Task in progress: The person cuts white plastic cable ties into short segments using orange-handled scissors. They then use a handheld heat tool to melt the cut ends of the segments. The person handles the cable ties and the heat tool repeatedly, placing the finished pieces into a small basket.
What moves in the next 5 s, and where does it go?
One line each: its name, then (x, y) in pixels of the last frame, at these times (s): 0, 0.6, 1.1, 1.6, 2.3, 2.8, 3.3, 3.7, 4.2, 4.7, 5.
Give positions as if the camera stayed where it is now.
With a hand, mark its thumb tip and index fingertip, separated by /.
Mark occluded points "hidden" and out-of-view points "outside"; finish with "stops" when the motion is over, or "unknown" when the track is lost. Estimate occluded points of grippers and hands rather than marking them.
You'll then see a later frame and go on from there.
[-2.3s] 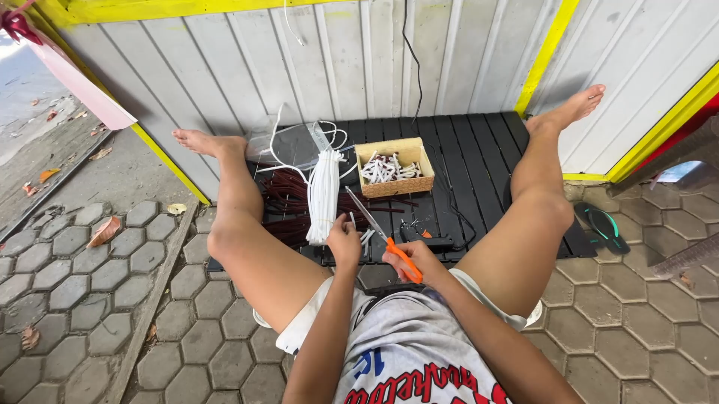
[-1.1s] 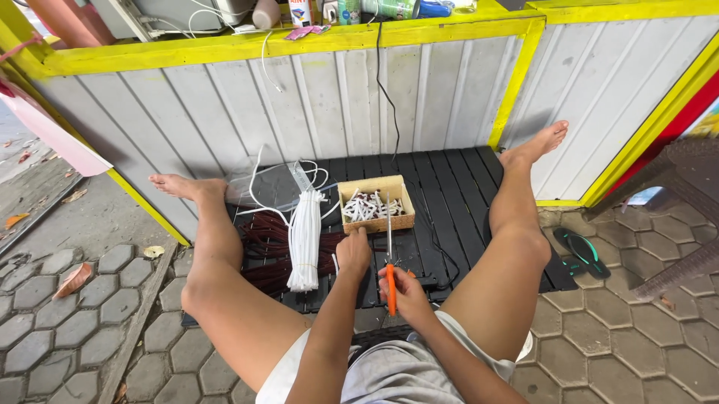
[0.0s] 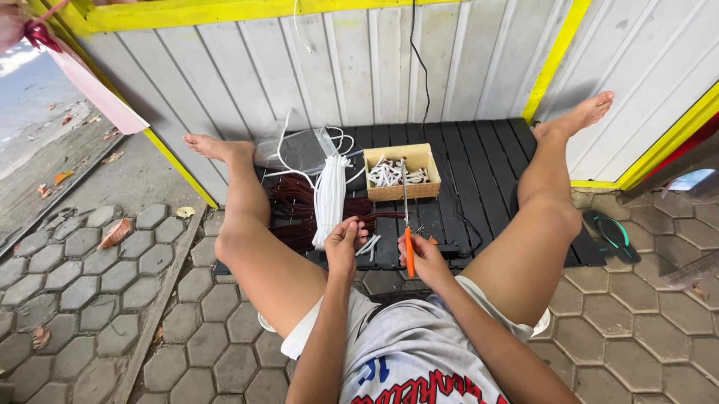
orange-handled scissors: (407, 227) (398, 236) (383, 249) (378, 269) (385, 252) stops
dark brown pipe cleaner: (364, 219) (349, 219) (333, 213) (337, 213) (351, 221) (351, 224) (348, 225) (349, 226) (348, 226) (353, 227) (361, 229)
left hand: (353, 223)/(357, 218) (341, 219)/(345, 215) (319, 228)/(323, 225) (323, 223)/(328, 221) (349, 220)/(351, 212) (349, 222)/(350, 217) (352, 225)/(354, 220) (354, 226)/(355, 220) (347, 223)/(350, 218) (355, 229)/(356, 224) (364, 228)/(367, 226)
right hand: (399, 245)/(398, 242) (393, 252)/(394, 241) (384, 271)/(386, 263) (378, 295)/(385, 270) (383, 272)/(386, 269) (384, 271)/(388, 265) (381, 279)/(392, 255) (380, 277)/(389, 260) stops

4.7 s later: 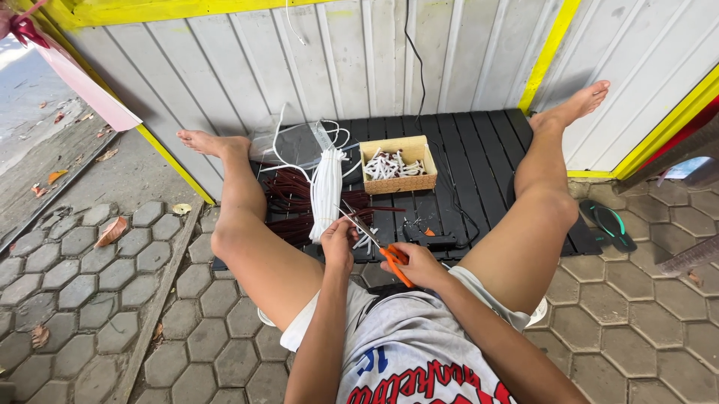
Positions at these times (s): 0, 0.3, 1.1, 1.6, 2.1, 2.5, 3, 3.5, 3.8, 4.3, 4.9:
orange-handled scissors: (380, 247) (379, 241) (403, 223) (419, 212) (413, 209) (398, 218) (398, 217) (388, 224) (387, 228) (386, 230) (382, 233)
dark brown pipe cleaner: (348, 220) (356, 222) (352, 215) (361, 205) (371, 195) (361, 192) (356, 187) (359, 195) (350, 196) (349, 194) (365, 207)
left hand: (350, 222)/(352, 217) (359, 220)/(362, 219) (349, 214)/(339, 209) (389, 203)/(390, 202) (361, 207)/(362, 198) (349, 200)/(352, 199) (337, 203)/(340, 200) (354, 200)/(356, 195) (349, 198)/(351, 192) (338, 198)/(343, 195) (364, 208)/(368, 208)
right hand: (377, 270)/(386, 253) (376, 266)/(386, 254) (395, 238)/(396, 230) (409, 229)/(407, 232) (404, 226)/(406, 226) (392, 236)/(393, 240) (393, 234)/(392, 233) (387, 241)/(388, 250) (385, 243)/(388, 254) (381, 251)/(387, 245) (379, 254)/(391, 238)

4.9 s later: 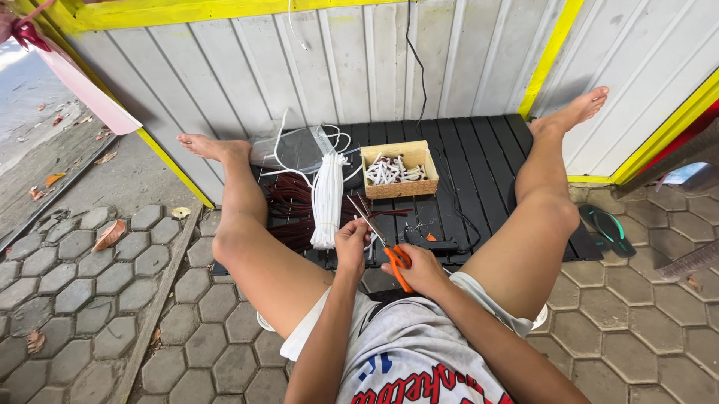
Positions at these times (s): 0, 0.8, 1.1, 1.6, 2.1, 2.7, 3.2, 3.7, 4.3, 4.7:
orange-handled scissors: (384, 246) (386, 239) (418, 225) (415, 227) (390, 242) (391, 241) (388, 247) (389, 247) (391, 246) (384, 256)
dark brown pipe cleaner: (366, 219) (356, 221) (355, 218) (353, 213) (351, 208) (357, 209) (355, 212) (356, 212) (355, 215) (359, 219)
left hand: (365, 220)/(369, 220) (351, 222)/(355, 219) (369, 219)/(370, 215) (379, 221)/(377, 221) (342, 214)/(339, 207) (351, 214)/(355, 205) (348, 213)/(353, 207) (350, 218)/(354, 208) (350, 216)/(351, 210) (357, 220)/(359, 216)
right hand: (381, 268)/(393, 251) (383, 262)/(388, 263) (402, 238)/(404, 248) (400, 241)/(403, 253) (382, 259)/(387, 254) (384, 260)/(389, 264) (383, 265)/(389, 271) (383, 266)/(390, 271) (384, 264)/(390, 269) (379, 280)/(390, 266)

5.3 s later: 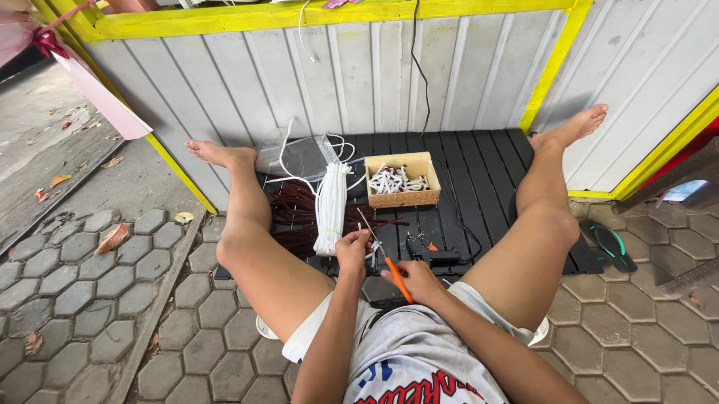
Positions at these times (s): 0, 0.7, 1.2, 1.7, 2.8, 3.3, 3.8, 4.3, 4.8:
orange-handled scissors: (384, 256) (401, 239) (411, 232) (383, 257) (386, 254) (385, 252) (385, 251) (384, 254) (381, 256)
dark brown pipe cleaner: (364, 231) (361, 227) (360, 228) (349, 225) (360, 225) stops
left hand: (367, 231)/(369, 232) (358, 229)/(357, 221) (361, 227)/(362, 218) (341, 221)/(351, 216) (363, 224)/(363, 220) (361, 226)/(365, 222) (360, 225)/(364, 219) (360, 226)/(362, 222) (355, 228)/(357, 224)
right hand: (378, 274)/(395, 284) (393, 259)/(394, 265) (399, 248)/(402, 257) (379, 277)/(384, 276) (385, 276)/(390, 273) (385, 272)/(390, 270) (385, 272)/(390, 270) stops

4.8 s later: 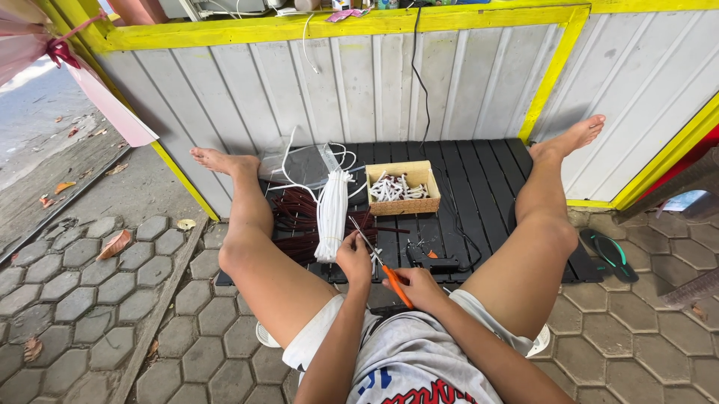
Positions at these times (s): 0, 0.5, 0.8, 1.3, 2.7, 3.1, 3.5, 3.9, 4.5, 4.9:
orange-handled scissors: (382, 264) (386, 258) (386, 257) (386, 258) (385, 261) (386, 259) (395, 246) (396, 246) (389, 255) (388, 258)
left hand: (356, 235)/(358, 232) (362, 232)/(365, 228) (363, 231)/(366, 226) (363, 230)/(367, 226) (364, 238)/(366, 239) (360, 245)/(365, 245) (360, 246)/(354, 232) (368, 252)/(369, 253) (358, 231)/(361, 230) (358, 228)/(362, 224)
right hand: (382, 284)/(387, 281) (386, 278)/(392, 275) (386, 278)/(390, 276) (385, 279)/(390, 277) (382, 279)/(389, 281) (384, 277)/(391, 286) (392, 267)/(390, 268) (392, 265)/(390, 266) (386, 275)/(389, 273) (386, 277)/(386, 275)

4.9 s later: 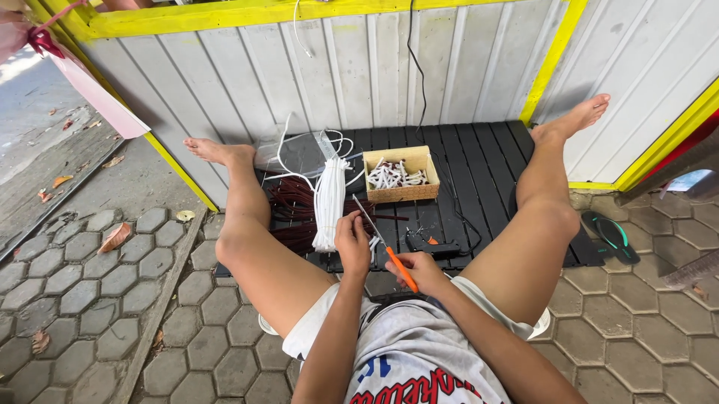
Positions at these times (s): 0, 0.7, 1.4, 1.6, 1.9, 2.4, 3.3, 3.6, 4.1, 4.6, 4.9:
orange-handled scissors: (386, 247) (385, 249) (384, 250) (384, 249) (383, 252) (382, 249) (382, 246) (422, 217) (430, 214) (426, 218) (416, 220)
dark brown pipe cleaner: (354, 215) (352, 215) (351, 216) (352, 217) (358, 221) (363, 229) hidden hidden hidden hidden (391, 210)
left hand: (355, 217)/(359, 213) (351, 216)/(354, 212) (351, 216)/(353, 212) (351, 216)/(355, 215) (359, 220)/(364, 217) (363, 227)/(367, 226) (354, 230)/(360, 232) (366, 223)/(357, 208) (394, 229)/(395, 222) (394, 212)/(394, 211) (382, 214)/(388, 207)
right hand: (385, 266)/(385, 265) (385, 269)/(386, 271) (383, 270)/(386, 275) (383, 271)/(386, 272) (380, 277)/(389, 263) (386, 270)/(394, 256) (381, 265)/(387, 268) (412, 231)/(413, 229) (419, 228)/(418, 230) (415, 231)/(415, 232) (408, 236)/(412, 231)

